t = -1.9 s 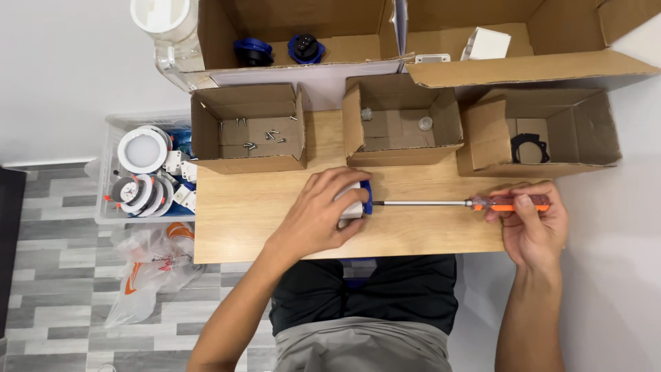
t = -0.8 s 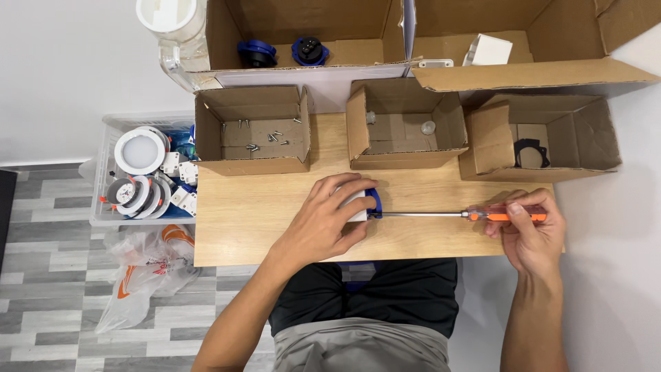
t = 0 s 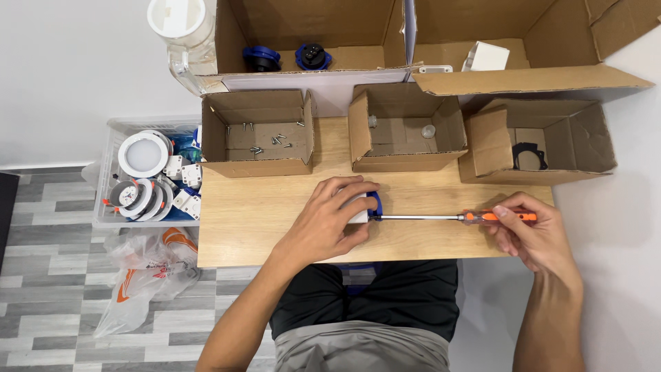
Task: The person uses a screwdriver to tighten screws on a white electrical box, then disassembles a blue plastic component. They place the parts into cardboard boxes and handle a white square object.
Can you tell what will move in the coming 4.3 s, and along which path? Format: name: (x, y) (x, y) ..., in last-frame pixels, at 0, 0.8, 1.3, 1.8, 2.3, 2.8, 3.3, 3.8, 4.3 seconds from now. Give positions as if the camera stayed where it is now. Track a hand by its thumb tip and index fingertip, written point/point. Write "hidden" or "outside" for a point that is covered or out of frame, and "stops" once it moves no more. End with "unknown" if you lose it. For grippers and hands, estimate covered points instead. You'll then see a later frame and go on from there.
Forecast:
right hand: (497, 208)/(498, 220) (488, 233)/(497, 202) (495, 227)/(491, 214) (498, 214)/(486, 234) (494, 230)/(506, 208) (491, 223)/(490, 207) (492, 225)/(484, 209) (498, 235)/(510, 222) (498, 227)/(496, 220)

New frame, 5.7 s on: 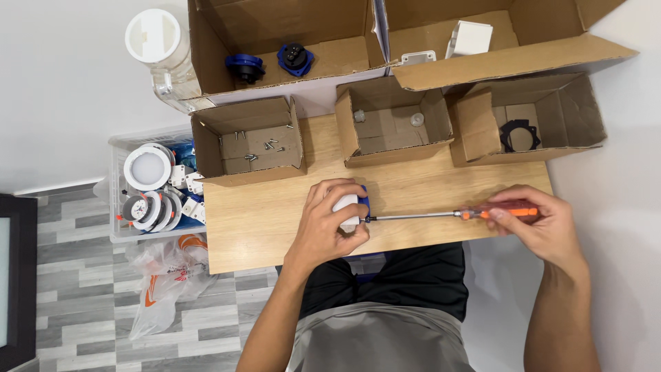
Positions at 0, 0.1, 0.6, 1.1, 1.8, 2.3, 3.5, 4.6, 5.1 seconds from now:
orange-handled screwdriver: (458, 214) (458, 213) (459, 214) (481, 208) (450, 194) (448, 194) stops
white square electrical box: (347, 210) (347, 210) (347, 211) (348, 212) (346, 210) (346, 210) (308, 211) (300, 213) (300, 213)
blue socket with hinged lid: (365, 204) (365, 204) (364, 204) (366, 208) (367, 209) (367, 209) (371, 207) (386, 217) (393, 213)
black rubber gasket: hidden hidden hidden hidden hidden hidden hidden (382, 214) (362, 204)
small metal screw: (370, 219) (370, 218) (371, 219) (367, 221) (276, 157) hidden hidden hidden hidden
left hand: (356, 221)/(363, 218) (357, 220)/(363, 218) (357, 219)/(363, 218) (365, 220)/(364, 221) (281, 149)/(272, 155) (308, 179)/(299, 170) (302, 201)/(311, 188) (373, 208)/(378, 206) (351, 208)/(352, 204)
right hand: (493, 213)/(493, 203) (494, 218)/(499, 204) (495, 208)/(487, 201) (517, 216)/(531, 206) (470, 210)/(480, 196) (466, 209)/(473, 199) (371, 227)/(368, 184) (376, 237)/(389, 190) (377, 234)/(394, 189)

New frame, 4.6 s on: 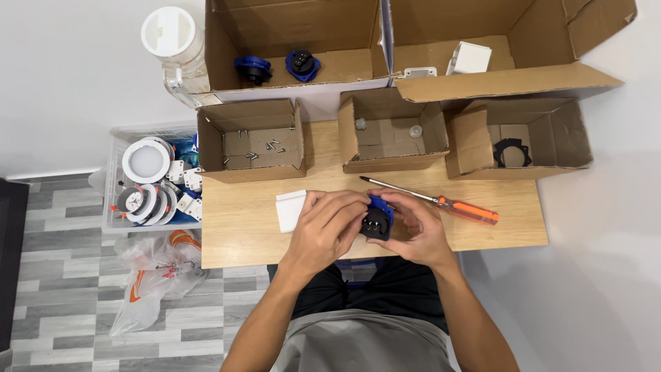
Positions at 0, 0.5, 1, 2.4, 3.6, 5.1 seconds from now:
orange-handled screwdriver: (435, 200) (435, 200) (435, 200) (433, 204) (418, 277) (411, 282)
blue socket with hinged lid: (377, 219) (384, 215) (398, 230) (360, 206) (356, 208) (358, 217)
black rubber gasket: (374, 221) (355, 208) (468, 153) (505, 156) stops
left hand: (365, 211)/(370, 208) (344, 207)/(345, 203) (479, 172)/(472, 170) (370, 222)/(368, 191) (368, 220)/(371, 195) (368, 229)/(372, 213)
right hand: (367, 240)/(382, 195) (368, 237)/(387, 194) (368, 235)/(383, 194) (435, 222)/(456, 200) (425, 295)/(419, 272) (414, 303)/(411, 276)

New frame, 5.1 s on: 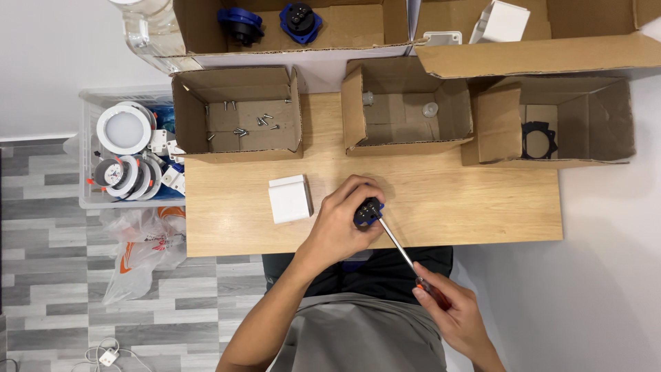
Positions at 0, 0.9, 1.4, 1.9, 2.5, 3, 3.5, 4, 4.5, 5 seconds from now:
orange-handled screwdriver: (415, 272) (418, 267) (418, 274) (418, 271) (417, 274) (414, 272) (408, 276) (415, 279) (473, 250) (440, 223)
left hand: (374, 219)/(381, 203) (377, 221)/(384, 198) (377, 218)/(382, 200) (378, 221)/(387, 201) (380, 217)/(385, 199) (379, 217)/(384, 197) (378, 216)/(383, 197) (382, 219)/(384, 192) (381, 213)/(373, 178) (348, 187)/(372, 191)
right hand: (418, 294)/(416, 266) (422, 287)/(419, 266) (422, 297)/(415, 265) (421, 292)/(419, 268) (419, 296)/(418, 271) (417, 293)/(415, 270) (411, 297)/(410, 267) (421, 299)/(412, 267) (475, 262)/(477, 245) (441, 232)/(444, 223)

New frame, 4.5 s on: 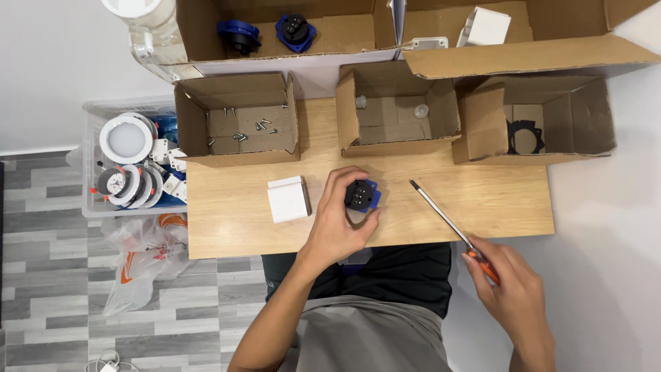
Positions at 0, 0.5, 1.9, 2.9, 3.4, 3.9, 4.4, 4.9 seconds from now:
orange-handled screwdriver: (467, 244) (433, 217) (439, 212) stops
blue socket with hinged lid: (362, 196) (359, 207) (363, 208) (366, 210) (364, 210) stops
left hand: (376, 209)/(367, 176) (343, 185)/(367, 189) (343, 177)/(383, 192) (347, 184)/(386, 199) (345, 183)/(387, 196) (336, 181)/(371, 182) stops
right hand: (469, 256)/(471, 240) (435, 227)/(438, 218) (370, 186)/(370, 193) (377, 158)/(391, 195) (377, 171)/(376, 191) (355, 230)/(350, 191) (355, 233)/(350, 195) (356, 229)/(351, 188)

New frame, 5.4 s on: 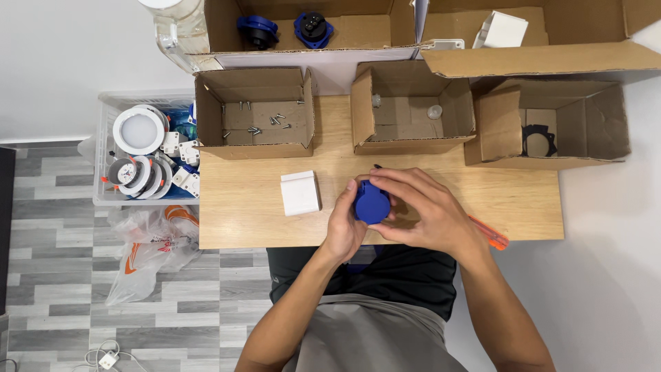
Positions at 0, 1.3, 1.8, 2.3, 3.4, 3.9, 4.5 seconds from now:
blue socket with hinged lid: (372, 205) (378, 213) (372, 213) (376, 200) (397, 216) (376, 202) (386, 209)
left hand: (354, 182)/(383, 181) (361, 189)/(402, 199) (346, 182)/(395, 187) (362, 186)/(385, 172) (404, 201)/(417, 206) (363, 181)/(380, 176) (416, 232)/(385, 192)
right hand: (371, 222)/(370, 179) (398, 191)/(392, 180) (371, 228)/(382, 195) (372, 213)/(386, 182) (440, 217)/(428, 194) (372, 224)/(396, 192) (406, 199)/(405, 185)

